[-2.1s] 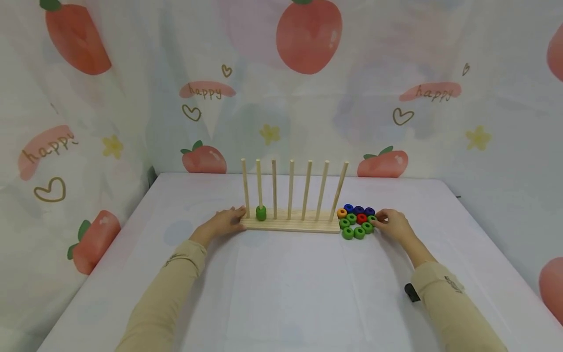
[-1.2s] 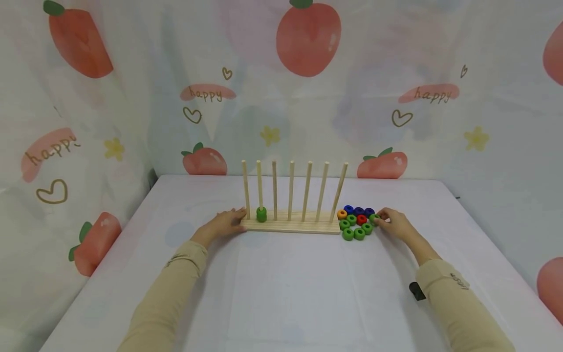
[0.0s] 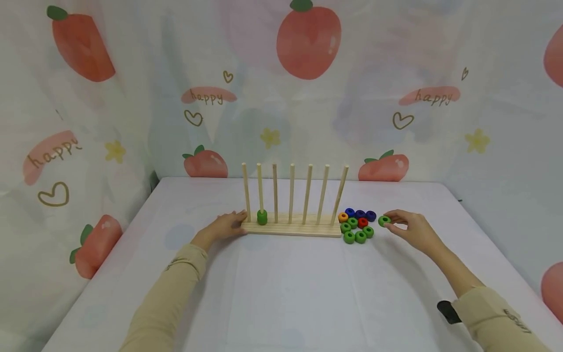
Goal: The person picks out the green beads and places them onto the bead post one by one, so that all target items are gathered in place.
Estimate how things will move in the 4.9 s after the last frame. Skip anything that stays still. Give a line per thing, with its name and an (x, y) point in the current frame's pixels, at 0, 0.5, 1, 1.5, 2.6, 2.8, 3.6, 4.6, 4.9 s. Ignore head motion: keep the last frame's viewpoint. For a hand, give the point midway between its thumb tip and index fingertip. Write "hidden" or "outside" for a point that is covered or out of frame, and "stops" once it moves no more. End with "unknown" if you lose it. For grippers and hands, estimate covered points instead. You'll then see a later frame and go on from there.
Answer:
green wooden bead: (384, 221) (377, 224) (362, 226) (346, 227) (301, 208) (292, 199) (270, 175) (257, 159) (258, 160)
right hand: (393, 222) (386, 225) (371, 228) (355, 229) (310, 208) (301, 200) (278, 175) (265, 160) (266, 160)

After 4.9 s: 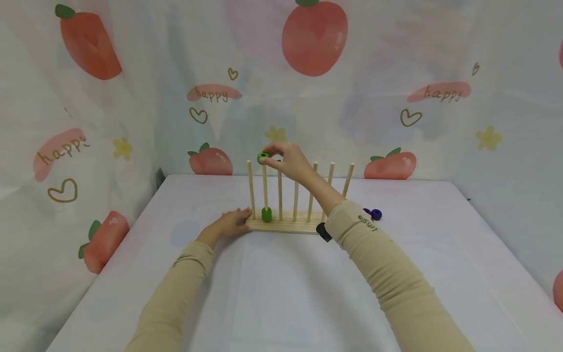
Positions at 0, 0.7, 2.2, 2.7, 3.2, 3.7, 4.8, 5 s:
green wooden bead: (263, 157) (266, 207) stops
right hand: (271, 158) (273, 156) (301, 176) (326, 185) (352, 191) (371, 197) (384, 216) (384, 220)

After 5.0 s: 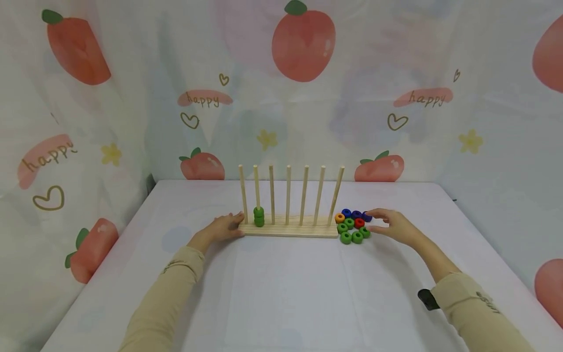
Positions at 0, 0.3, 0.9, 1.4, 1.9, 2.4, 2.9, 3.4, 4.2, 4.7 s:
green wooden bead: (364, 233) (364, 233) (364, 233) (364, 232) (364, 230) (365, 228) (359, 223) (348, 221) (314, 212) (296, 198)
right hand: (375, 220) (376, 224) (375, 232) (374, 232) (373, 231) (373, 228) (369, 222) (358, 221) (324, 212) (306, 199)

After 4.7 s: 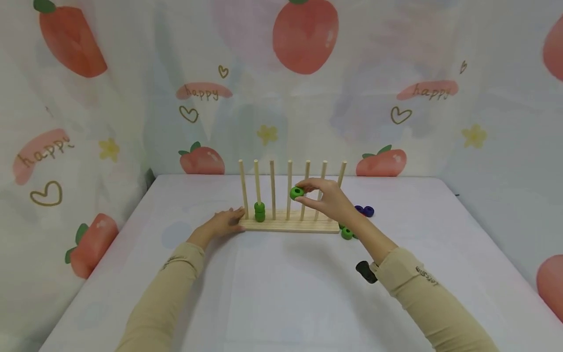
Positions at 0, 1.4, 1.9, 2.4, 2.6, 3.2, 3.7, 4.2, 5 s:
green wooden bead: (296, 194) (258, 160) (256, 155) (257, 182) (259, 202) stops
right hand: (307, 195) (268, 160) (263, 157) (264, 159) (264, 160) (269, 162) (300, 176) (332, 190) (361, 206)

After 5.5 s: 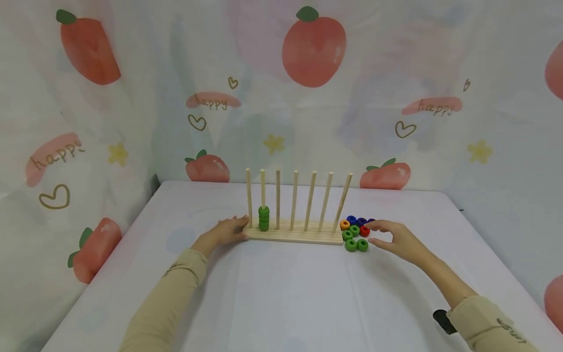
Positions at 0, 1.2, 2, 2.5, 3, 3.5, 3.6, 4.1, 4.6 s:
green wooden bead: (362, 244) (362, 244) (362, 244) (364, 245) (364, 241) (359, 239) (357, 239) (345, 239) (326, 236)
right hand: (377, 233) (375, 245) (373, 247) (373, 247) (373, 244) (369, 242) (367, 242) (355, 240) (336, 236)

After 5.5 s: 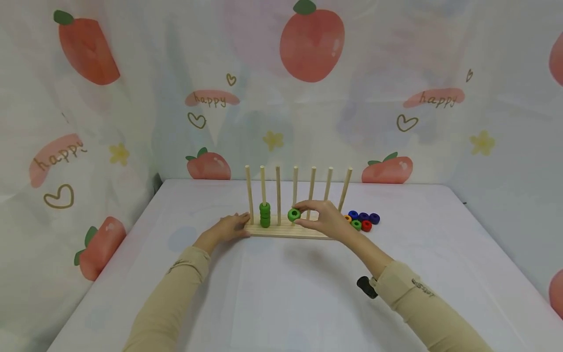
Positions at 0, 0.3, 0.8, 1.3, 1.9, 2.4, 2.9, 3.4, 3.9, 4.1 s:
green wooden bead: (294, 215) (285, 203) (270, 185) (262, 169) (261, 163) (264, 201) stops
right hand: (304, 216) (294, 204) (280, 186) (272, 169) (271, 164) (273, 162) (273, 161) (275, 157) (285, 163) (291, 166)

